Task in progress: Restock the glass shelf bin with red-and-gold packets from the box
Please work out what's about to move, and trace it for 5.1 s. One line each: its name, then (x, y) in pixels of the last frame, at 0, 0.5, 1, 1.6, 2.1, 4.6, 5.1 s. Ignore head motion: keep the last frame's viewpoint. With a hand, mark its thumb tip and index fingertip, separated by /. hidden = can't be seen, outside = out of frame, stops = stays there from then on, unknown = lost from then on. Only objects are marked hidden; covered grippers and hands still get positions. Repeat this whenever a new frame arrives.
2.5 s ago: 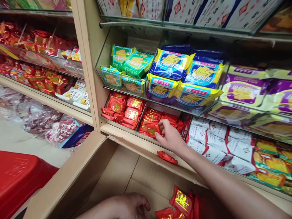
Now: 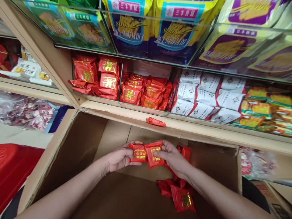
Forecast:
red-and-gold packet: (156, 122) (156, 122) (156, 122) (154, 120) (164, 132) (149, 97) (148, 99)
red-and-gold packet: (155, 154) (146, 170) (145, 168) (144, 171) (136, 178) hidden hidden
red-and-gold packet: (138, 153) (139, 161) (137, 159) hidden hidden hidden hidden
left hand: (137, 155)/(144, 145) (148, 174)/(149, 162) (146, 169)/(144, 160) (144, 171)/(148, 153) (124, 194)/(147, 156) unknown
right hand: (154, 153)/(156, 146) (151, 166)/(144, 157) (152, 98)/(151, 101) (157, 121)/(149, 112) (177, 137)/(169, 119) (152, 97)/(154, 96) (151, 101)/(150, 100)

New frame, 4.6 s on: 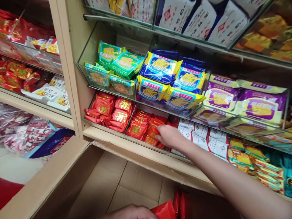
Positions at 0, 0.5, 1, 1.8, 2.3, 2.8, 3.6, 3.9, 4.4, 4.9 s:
red-and-gold packet: hidden hidden (162, 209) (164, 205) (178, 161) (153, 136) stops
red-and-gold packet: hidden hidden outside outside outside (148, 218) (160, 210) (164, 211) (158, 125) (157, 129)
red-and-gold packet: hidden hidden hidden hidden hidden hidden (142, 215) (143, 213) (143, 207) (144, 198)
right hand: (158, 135)/(160, 133) (157, 138)/(155, 135) (154, 138)/(154, 133) (179, 218)/(173, 183) (180, 164)/(176, 154) (158, 138)/(157, 137) outside/(157, 191) (170, 217)/(165, 194) (162, 126)/(160, 121) (162, 137)/(160, 134)

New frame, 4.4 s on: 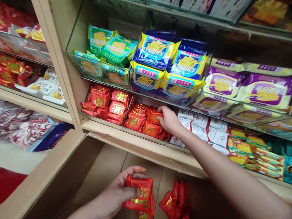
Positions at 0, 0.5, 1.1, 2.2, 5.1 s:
red-and-gold packet: (139, 194) (141, 186) (146, 199) (169, 162) (160, 107)
left hand: (141, 194)/(145, 173) (135, 190)/(140, 162) (148, 207)/(145, 172) (144, 185)/(145, 170) outside/(143, 217)
right hand: (159, 117)/(157, 113) (159, 128)/(157, 125) (153, 217)/(151, 190) (177, 173)/(175, 157) outside/(148, 199)

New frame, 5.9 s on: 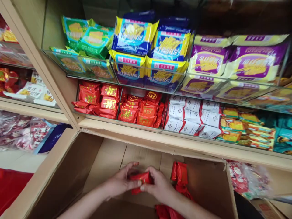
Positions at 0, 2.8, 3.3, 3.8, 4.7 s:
red-and-gold packet: (141, 181) (135, 95) stops
red-and-gold packet: hidden (167, 189) (167, 189) (161, 191) (149, 194)
left hand: (141, 183)/(142, 167) (142, 206)/(144, 196) (141, 191)/(142, 189) (140, 193)/(142, 186) (145, 189)/(146, 182)
right hand: (143, 188)/(145, 179) (143, 116)/(138, 112) (155, 204)/(151, 198) (159, 203)/(156, 204) (158, 193)/(151, 180)

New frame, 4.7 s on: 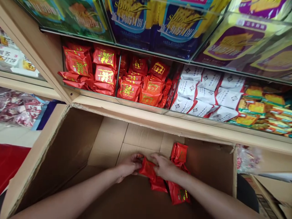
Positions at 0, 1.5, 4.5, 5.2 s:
red-and-gold packet: (148, 168) (169, 142) (151, 86) (151, 86)
left hand: (144, 165)/(145, 159) (140, 172)/(150, 155) unknown
right hand: (157, 168)/(150, 157) (181, 156)/(176, 135) (167, 174)/(159, 171) (169, 161)/(166, 154)

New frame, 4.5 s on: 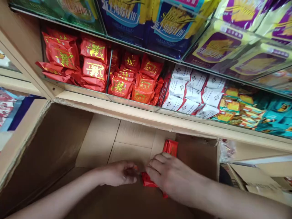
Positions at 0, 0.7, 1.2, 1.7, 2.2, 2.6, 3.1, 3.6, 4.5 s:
red-and-gold packet: hidden (156, 150) (141, 147) (161, 113) (141, 70) (142, 71) (146, 70) stops
red-and-gold packet: hidden (156, 156) (128, 145) (134, 147) (133, 151) (134, 152) (132, 159) (142, 130) (156, 90)
right hand: (159, 169)/(151, 166) (160, 157)/(157, 150) (146, 151)/(146, 143) (164, 125)/(167, 104) (151, 74)/(147, 69) (152, 75)/(150, 78) (145, 149)/(138, 141) unknown

